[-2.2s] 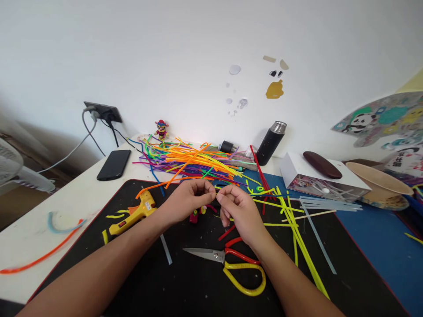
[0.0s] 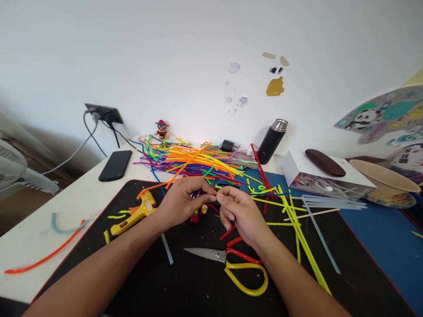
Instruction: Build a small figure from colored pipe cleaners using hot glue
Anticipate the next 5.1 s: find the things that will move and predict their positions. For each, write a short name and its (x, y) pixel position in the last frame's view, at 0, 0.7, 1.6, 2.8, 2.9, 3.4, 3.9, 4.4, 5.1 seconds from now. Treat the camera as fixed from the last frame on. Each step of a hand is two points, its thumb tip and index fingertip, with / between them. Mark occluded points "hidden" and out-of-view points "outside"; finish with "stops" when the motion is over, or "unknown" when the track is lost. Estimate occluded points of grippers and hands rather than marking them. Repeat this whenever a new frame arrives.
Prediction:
left hand: (215, 195)/(213, 199) (215, 194)/(212, 196) (215, 194)/(214, 196) (214, 191)/(218, 183) (215, 191)/(218, 183) (215, 191)/(217, 183) (215, 192)/(219, 183) (215, 193)/(219, 184) (215, 195)/(219, 188)
right hand: (216, 193)/(218, 201) (218, 190)/(220, 201) (216, 192)/(218, 200) (235, 204)/(234, 208) (237, 203)/(236, 206) (238, 199)/(240, 205) (240, 202)/(241, 207) (231, 211)/(228, 214) (230, 207)/(230, 210)

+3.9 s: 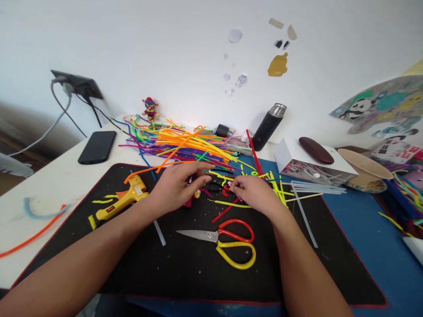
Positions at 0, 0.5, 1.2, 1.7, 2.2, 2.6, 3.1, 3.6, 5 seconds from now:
long yellow pipe cleaner with stripped tip: (245, 206) (245, 206) (245, 206) (245, 206) (245, 206) (218, 201) (277, 206) (272, 197) (273, 232)
left hand: (210, 177)/(213, 168) (209, 178)/(213, 169) (210, 179)/(213, 173) (209, 178)/(213, 172) (210, 180)/(213, 176) (211, 189)/(211, 189) (209, 202)/(210, 202) (206, 194)/(205, 198) (206, 177)/(206, 178)
right hand: (233, 187)/(234, 192) (224, 196)/(221, 198) (223, 192)/(223, 195) (218, 199)/(218, 199) (219, 198)/(220, 202) (220, 199)/(219, 204) (218, 202)/(219, 204) (213, 198)/(215, 200) (215, 185)/(218, 193)

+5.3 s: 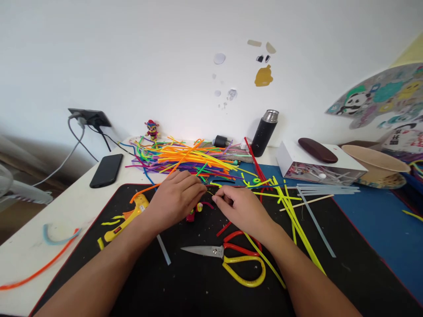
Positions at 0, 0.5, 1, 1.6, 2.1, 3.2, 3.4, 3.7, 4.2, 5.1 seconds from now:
long yellow pipe cleaner with stripped tip: (254, 244) (252, 245) (242, 247) (243, 247) (232, 251) (223, 253) (222, 253) (223, 253) (221, 252) (217, 253)
left hand: (205, 191)/(205, 192) (205, 192)/(203, 193) (203, 188)/(204, 194) (203, 189)/(203, 195) (205, 191)/(206, 196) (208, 198)/(204, 202) (207, 199)/(203, 204) (208, 204)/(203, 206) (211, 199)/(204, 202) (220, 209)/(213, 199)
right hand: (215, 198)/(218, 205) (213, 199)/(215, 206) (210, 201)/(213, 209) (212, 193)/(210, 199) (209, 194)/(211, 201) (208, 197)/(212, 206) (207, 198)/(210, 206) (205, 201)/(210, 208) (207, 197)/(211, 206) (212, 190)/(213, 202)

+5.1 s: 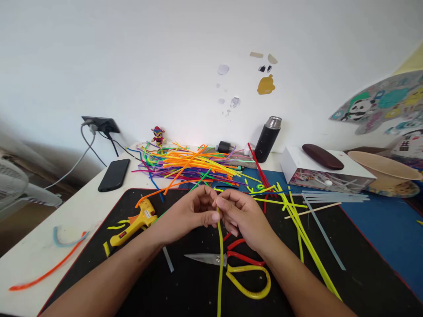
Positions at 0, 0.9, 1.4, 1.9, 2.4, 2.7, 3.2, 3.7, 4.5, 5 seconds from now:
long yellow pipe cleaner with stripped tip: (221, 260) (174, 217) (163, 180) (173, 172) (174, 173) (200, 153) (213, 147) (278, 163) (197, 151) (180, 143)
left hand: (224, 215)/(217, 205) (190, 186)/(188, 190) (216, 193)/(213, 193) (211, 190)/(208, 196) (217, 197)/(213, 198) (218, 195)/(209, 203) (214, 200)/(210, 208) (210, 204)/(212, 207) (216, 196)/(207, 203) (214, 196)/(206, 201)
right hand: (216, 196)/(217, 208) (220, 192)/(222, 200) (220, 190)/(220, 199) (220, 192)/(217, 199) (219, 193)/(219, 202) (216, 197)/(218, 207) (217, 206)/(217, 213) (215, 209)/(214, 215) (215, 198)/(216, 207) (215, 197)/(215, 204)

